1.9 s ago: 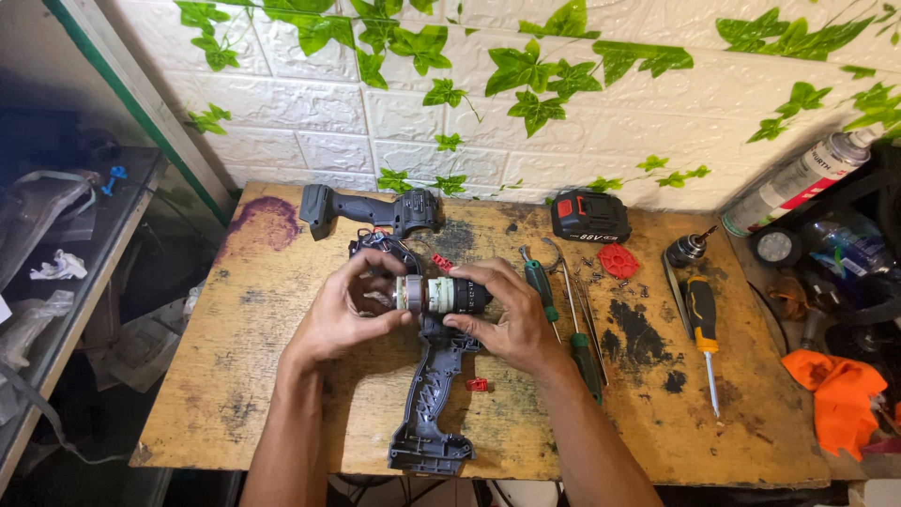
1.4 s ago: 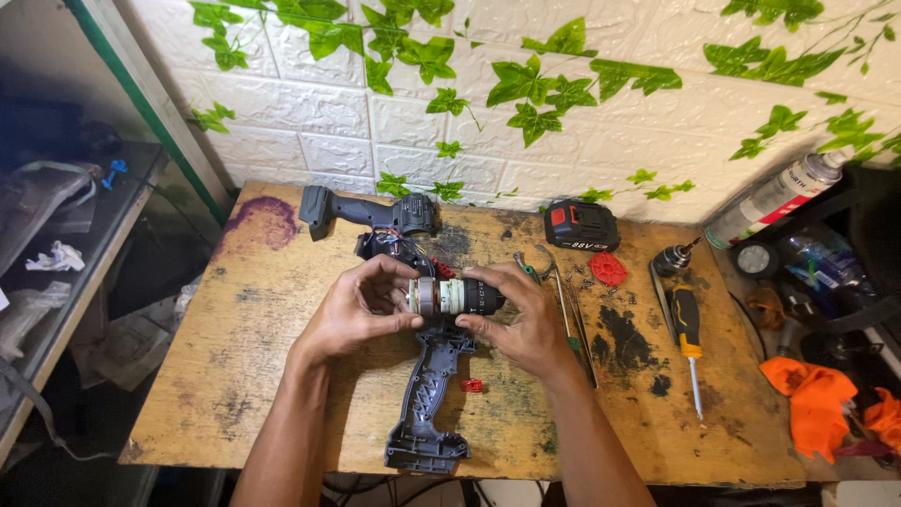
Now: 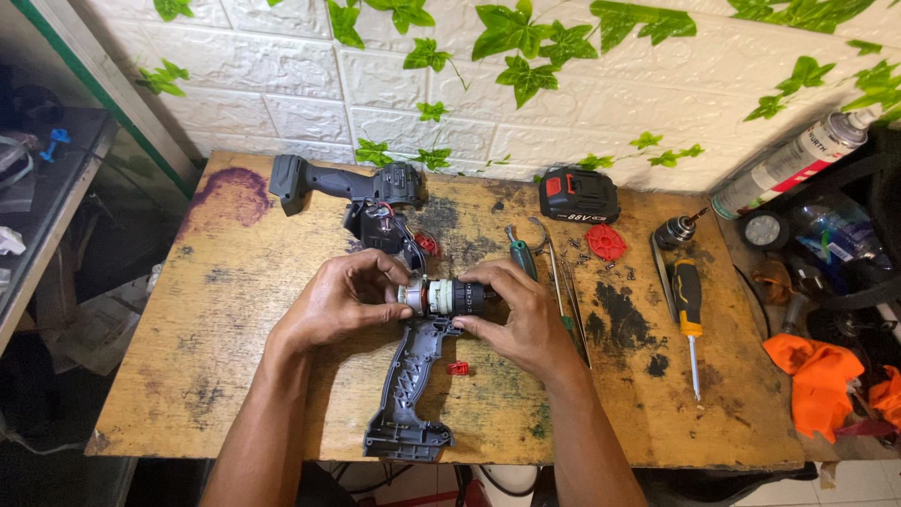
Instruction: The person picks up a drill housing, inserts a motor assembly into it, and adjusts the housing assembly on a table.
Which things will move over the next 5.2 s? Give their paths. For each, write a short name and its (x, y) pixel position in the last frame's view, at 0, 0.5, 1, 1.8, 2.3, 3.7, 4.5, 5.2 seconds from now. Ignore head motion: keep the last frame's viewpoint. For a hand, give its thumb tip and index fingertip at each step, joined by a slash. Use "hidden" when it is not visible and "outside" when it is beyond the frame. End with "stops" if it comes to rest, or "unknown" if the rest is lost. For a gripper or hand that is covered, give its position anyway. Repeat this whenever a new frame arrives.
left hand: (410, 317)/(409, 286) (403, 286)/(398, 260) (394, 256)/(419, 266) (407, 318)/(414, 306) (411, 400)/(413, 326) (376, 275)/(380, 267) (397, 312)/(398, 261) (392, 305)/(395, 265)
right hand: (461, 318)/(461, 276) (461, 311)/(463, 275) (456, 315)/(459, 279) (461, 321)/(468, 289) (457, 328)/(469, 290) (442, 316)/(455, 292) (450, 318)/(456, 281) (449, 313)/(458, 275)

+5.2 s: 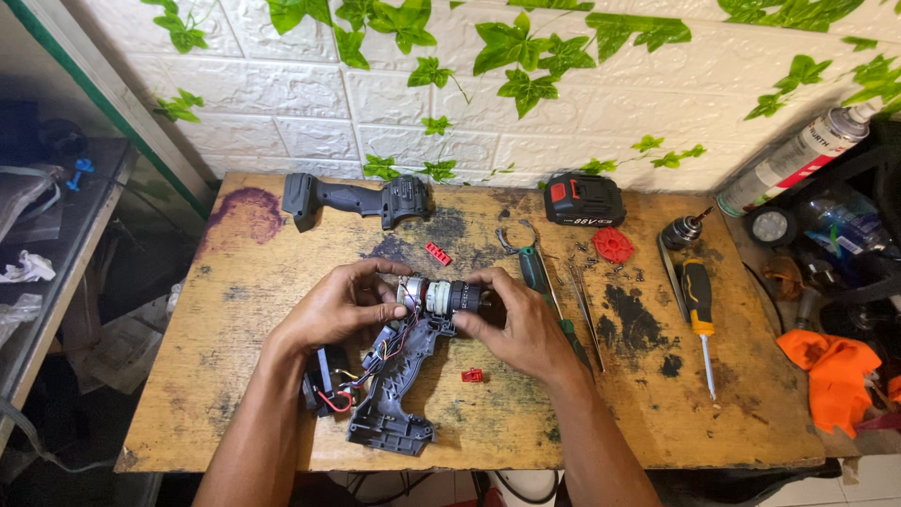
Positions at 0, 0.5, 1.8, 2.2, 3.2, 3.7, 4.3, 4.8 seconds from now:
drill motor and gearbox assembly with wiring: (439, 297) (439, 300) (440, 302) (439, 300) (456, 291) (479, 300) (467, 285) (467, 303)
open grey drill housing half, ribbed inside: (394, 377) (394, 377) (396, 382) (393, 380) (408, 357) (417, 367) (426, 361) (414, 378)
left hand: (405, 314)/(406, 276) (405, 313)/(409, 279) (403, 321)/(405, 277) (403, 318)/(407, 273) (419, 301)/(433, 251) (480, 303)/(468, 253) (455, 275)/(446, 248) (478, 328)/(449, 270)
right hand: (461, 320)/(468, 283) (465, 303)/(465, 284) (441, 344)/(443, 277) (445, 344)/(444, 286) (462, 316)/(469, 273) (482, 332)/(497, 279) (530, 260)/(488, 273) (533, 289)/(495, 285)

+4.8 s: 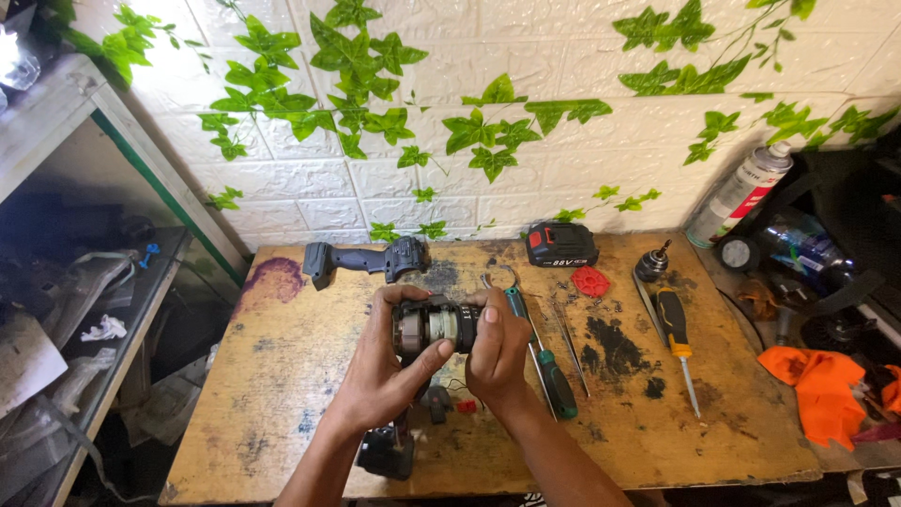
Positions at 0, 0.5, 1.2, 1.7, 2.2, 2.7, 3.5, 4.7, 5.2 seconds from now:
drill motor and gearbox assembly with wiring: (441, 327) (453, 327) (453, 313) (455, 316) (456, 319) (453, 328) (450, 351) (463, 305) (462, 309)
open grey drill housing half, ribbed inside: (403, 394) (421, 394) (421, 380) (423, 380) (423, 381) (426, 385) (428, 393) (431, 367) (431, 370)
left hand: (447, 344)/(424, 300) (464, 351)/(439, 294) (467, 343)/(446, 284) (465, 341)/(447, 286) (469, 340)/(447, 290) (469, 347)/(444, 298) (472, 371)/(444, 324) (477, 333)/(454, 260) (478, 347)/(454, 266)
right hand: (491, 311)/(467, 313) (506, 312)/(473, 311) (513, 296)/(481, 300) (515, 309)/(480, 300) (512, 314)/(483, 295) (507, 327)/(482, 301) (496, 327)/(466, 316) (524, 291)/(482, 289) (529, 295)/(482, 287)

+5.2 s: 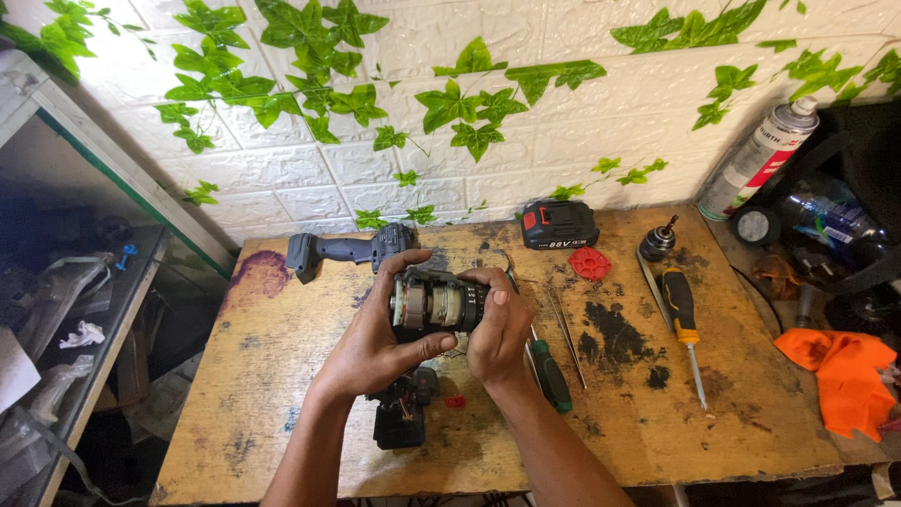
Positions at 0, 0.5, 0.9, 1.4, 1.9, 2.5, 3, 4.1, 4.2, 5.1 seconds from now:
drill motor and gearbox assembly with wiring: (438, 304) (438, 310) (435, 319) (444, 307) (448, 305) (452, 298) (451, 297) (444, 290) (443, 291) (387, 337)
open grey drill housing half, ribbed inside: (405, 372) (404, 380) (412, 380) (413, 377) (410, 377) (408, 357) (413, 353) (399, 360) (398, 362) (351, 401)
left hand: (456, 344)/(429, 257) (455, 349)/(429, 270) (461, 348)/(430, 287) (470, 343)/(439, 267) (468, 338)/(437, 254) (440, 322)/(414, 274) (436, 317)/(416, 277) (420, 340)/(410, 293) (416, 332)/(408, 292) (365, 360)/(359, 322)
right hand: (510, 288)/(462, 279) (508, 299)/(462, 288) (507, 312)/(461, 295) (512, 291)/(465, 285) (512, 290)/(463, 284) (524, 283)/(476, 281) (520, 286)/(473, 285) (506, 263)/(473, 277) (502, 269)/(473, 286) (414, 306)/(419, 336)

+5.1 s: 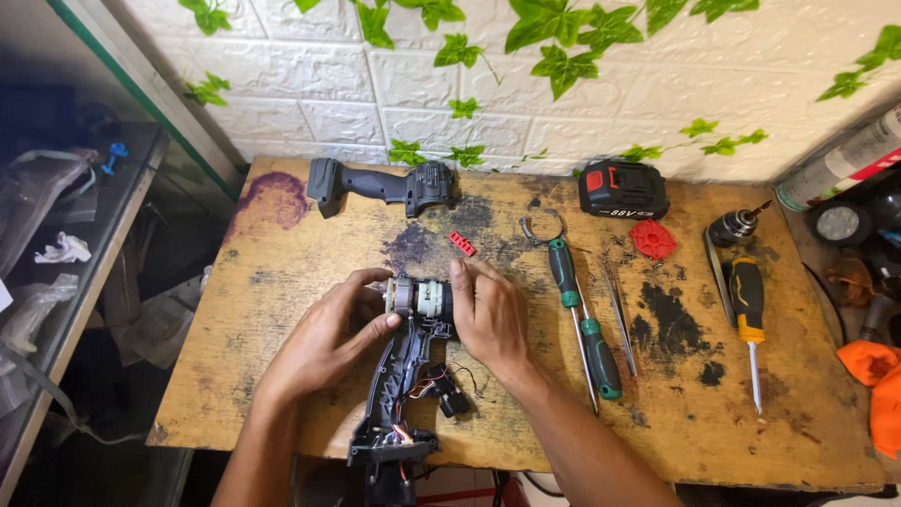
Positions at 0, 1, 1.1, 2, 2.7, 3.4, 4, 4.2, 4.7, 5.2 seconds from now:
drill motor and gearbox assembly with wiring: (422, 297) (425, 302) (430, 308) (437, 322) (404, 369) (400, 376) stops
open grey drill housing half, ribbed inside: (394, 377) (389, 396) (393, 400) (376, 298) (400, 311) stops
left hand: (399, 322)/(392, 276) (443, 377)/(381, 333) (441, 378)/(377, 332) (397, 299)/(434, 280) (390, 354)/(393, 312) (395, 405)/(391, 346) (418, 402)/(406, 343) (402, 400)/(399, 343) (378, 406)/(397, 349) (377, 404)/(395, 355)
right hand: (457, 266)/(454, 297) (459, 272)/(465, 295) (487, 273)/(486, 293) (472, 420)/(476, 390) (450, 284)/(438, 268) (458, 377)/(433, 347) (444, 385)/(424, 349) (446, 385)/(430, 349) (445, 384)/(430, 350) (446, 386)/(435, 360)

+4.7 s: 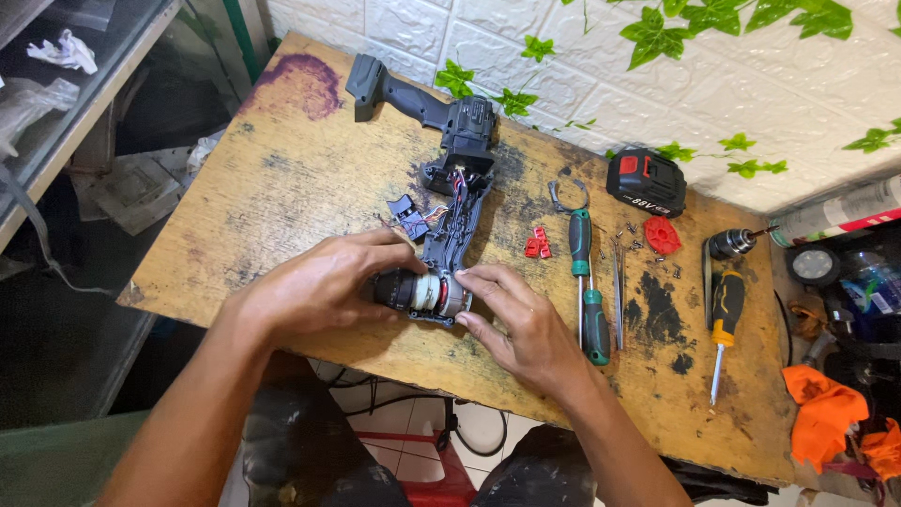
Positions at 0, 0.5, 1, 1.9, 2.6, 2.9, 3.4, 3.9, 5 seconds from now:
drill motor and gearbox assembly with wiring: (422, 292) (424, 294) (427, 294) (436, 296) (424, 296) (425, 295) (438, 313) (443, 310) (474, 298)
open grey drill housing half, ribbed inside: (455, 225) (455, 225) (455, 225) (455, 225) (455, 225) (455, 225) (472, 238) (478, 235) (434, 212)
left hand: (394, 322)/(423, 272) (390, 321)/(419, 278) (430, 327)/(423, 277) (454, 322)/(455, 281) (434, 333)/(432, 278) (433, 336)/(430, 281) (447, 355)/(443, 293) (459, 279)/(449, 266) (460, 350)/(448, 297)
right hand: (464, 316)/(456, 281) (463, 319)/(458, 292) (461, 317)/(461, 293) (460, 322)/(464, 289) (442, 319)/(448, 279) (447, 318)/(451, 282) (468, 274)/(466, 283) (456, 324)/(465, 283) (509, 294)/(503, 269)

